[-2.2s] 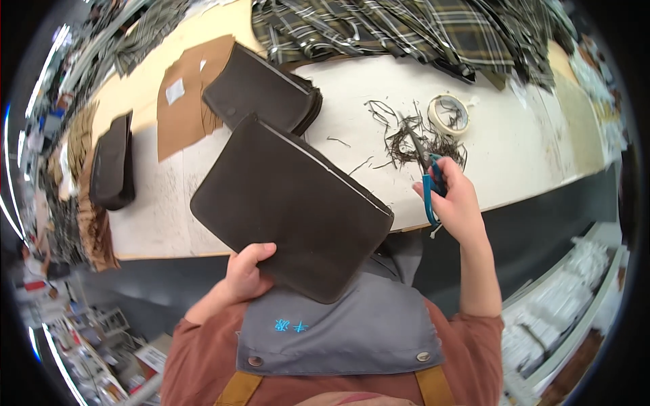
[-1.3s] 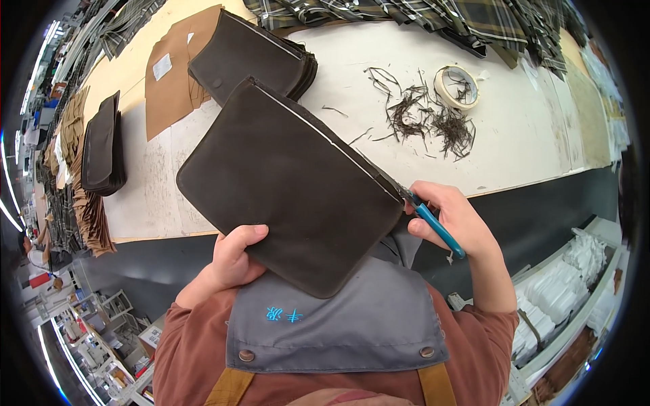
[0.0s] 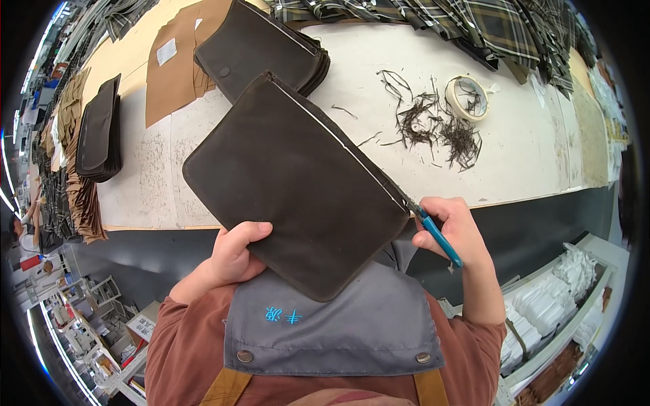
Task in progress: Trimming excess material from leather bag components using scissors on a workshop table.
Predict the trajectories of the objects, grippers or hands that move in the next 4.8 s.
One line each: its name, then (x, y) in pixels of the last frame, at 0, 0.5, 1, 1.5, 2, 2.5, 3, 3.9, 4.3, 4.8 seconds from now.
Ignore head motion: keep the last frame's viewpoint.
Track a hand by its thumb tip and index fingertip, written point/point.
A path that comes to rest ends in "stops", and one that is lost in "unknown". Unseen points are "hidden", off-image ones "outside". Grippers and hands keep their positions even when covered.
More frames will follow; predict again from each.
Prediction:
teal-handled scissors: (421, 214) (418, 212) (418, 209) (416, 208) (415, 207) (413, 201) (413, 199) (413, 198) (413, 200) (408, 192)
right hand: (405, 244)/(434, 228) (399, 233)/(423, 213) (399, 235)/(424, 218) (398, 234)/(426, 221) (396, 234)/(425, 222) (397, 227)/(425, 212) (391, 224)/(427, 209) (391, 225)/(431, 212) (392, 226)/(430, 216) (387, 215)/(421, 201)

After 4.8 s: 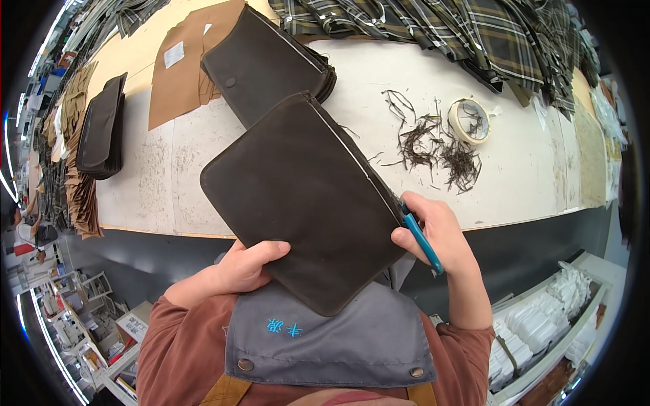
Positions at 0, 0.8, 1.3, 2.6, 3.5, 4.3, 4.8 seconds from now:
teal-handled scissors: (406, 213) (406, 215) (406, 214) (403, 202) (407, 190) stops
left hand: (282, 247)/(306, 222) (281, 247)/(305, 221) (283, 248)/(301, 219) (289, 246)/(310, 225) (300, 244)/(323, 232) (299, 247)/(320, 223) (299, 241)/(321, 226)
right hand: (384, 235)/(418, 222) (382, 238)/(416, 229) (382, 235)/(414, 226) (377, 222)/(415, 215) (379, 212)/(417, 202) (377, 210)/(414, 195) (376, 213)/(419, 200)

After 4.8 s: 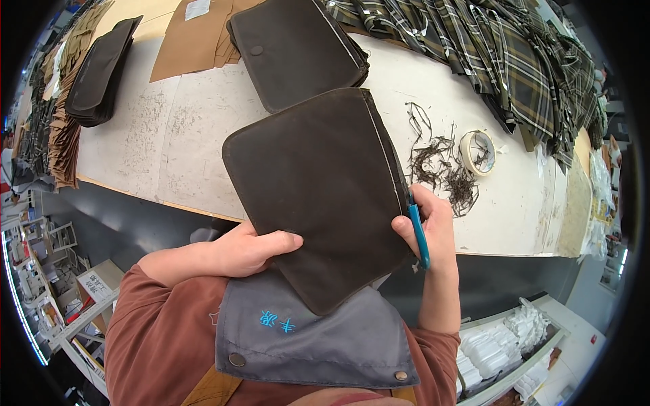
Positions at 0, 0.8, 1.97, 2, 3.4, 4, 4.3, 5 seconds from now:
dark brown leather bag flap: (316, 195) hidden (250, 164) (251, 165) (102, 65) stops
dark brown leather bag flap: (295, 53) (295, 53) (295, 53) (295, 53) (295, 53) (295, 53) (295, 53) (264, 18)
teal-handled scissors: (413, 206) (414, 206) (440, 215) (441, 217) (454, 233) (446, 231) (476, 216) (458, 231)
right hand: (382, 223)/(420, 217) (383, 220)/(417, 221) (458, 207)/(436, 214) (459, 207)/(438, 214) (448, 224)/(429, 225) (440, 214)/(429, 226) (466, 206)/(460, 202) (477, 183)/(487, 183)

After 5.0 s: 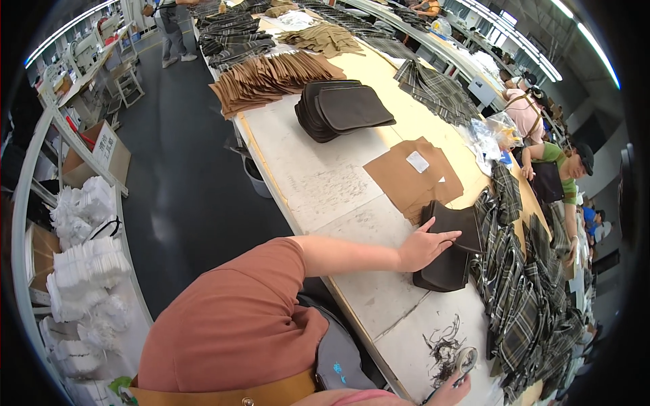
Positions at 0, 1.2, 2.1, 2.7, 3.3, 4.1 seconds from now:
dark brown leather bag flap: (455, 228) (495, 235) (397, 303) (399, 300) (391, 302) (385, 298)
teal-handled scissors: (447, 382) hidden (462, 383) (462, 383) (449, 388) (425, 374)
left hand: (449, 247)/(459, 237) (431, 251)/(438, 233) (368, 280)/(389, 293) (377, 311)/(385, 304) (374, 307)/(381, 303) (369, 299)/(376, 294)
right hand: (461, 370)/(464, 374) (502, 311)/(506, 294) (404, 350)/(389, 340) (423, 355)/(418, 356) (435, 399)/(443, 400) (398, 381)/(408, 384)

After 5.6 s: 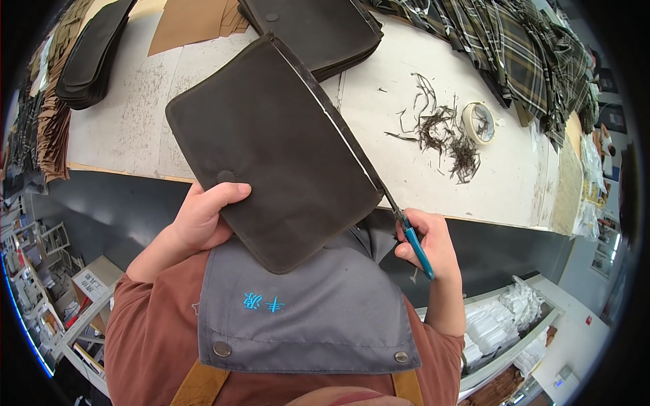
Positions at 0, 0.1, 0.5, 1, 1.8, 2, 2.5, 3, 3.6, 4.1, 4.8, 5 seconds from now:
dark brown leather bag flap: (272, 154) (272, 153) (272, 152) (277, 154) (279, 153) (279, 154) (286, 156) (285, 156) (289, 157) (290, 156) (288, 153) (287, 151)
teal-handled scissors: (405, 224) (405, 224) (404, 223) (401, 219) (402, 218) (403, 218) (401, 213) (401, 212) (402, 207) (405, 206) (401, 199) (400, 198)
left hand: (242, 189)/(260, 159) (243, 188)/(260, 159) (242, 187)/(260, 161) (249, 192)/(267, 165) (253, 191)/(270, 166) (254, 192)/(270, 168) (261, 196)/(276, 171) (261, 194)/(277, 169) (266, 198)/(283, 176) (269, 199)/(286, 177) (269, 202)/(281, 173) (268, 195)/(285, 176)
right hand: (388, 254)/(419, 237) (388, 255)/(419, 238) (386, 254)/(417, 238) (379, 249)/(410, 227) (381, 249)/(413, 235) (382, 249)/(409, 230) (378, 240)/(405, 222) (379, 238)/(410, 227) (375, 232)/(404, 216) (382, 230)/(413, 217) (373, 222)/(408, 214) (372, 223)/(407, 216)

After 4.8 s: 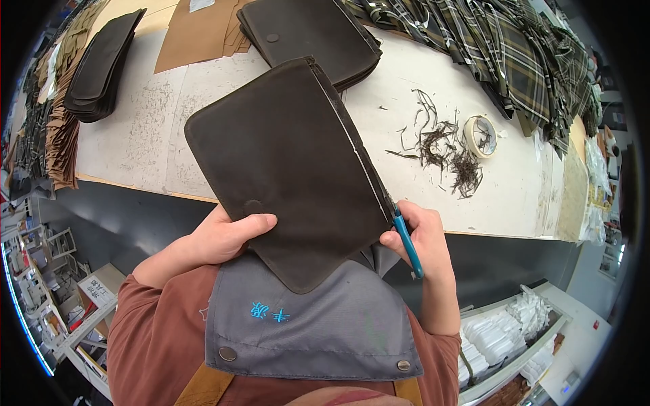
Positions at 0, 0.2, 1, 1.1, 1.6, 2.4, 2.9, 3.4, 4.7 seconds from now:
teal-handled scissors: (398, 218) (398, 218) (396, 210) (395, 206) (394, 204) (394, 205) (394, 197) (392, 196) (389, 185)
left hand: (272, 221)/(284, 192) (271, 215)/(287, 196) (275, 218)/(291, 202) (276, 219)/(292, 203) (275, 216)/(292, 201) (276, 219)/(294, 203) (280, 224)/(297, 211) (278, 223)/(295, 210) (281, 227)/(300, 208)
right hand: (372, 241)/(408, 231) (371, 241)/(407, 233) (368, 232)/(402, 215) (367, 228)/(401, 213) (365, 226)/(402, 217) (367, 226)/(402, 220) (363, 214)/(402, 209) (361, 215)/(402, 213) (356, 199)/(398, 202)

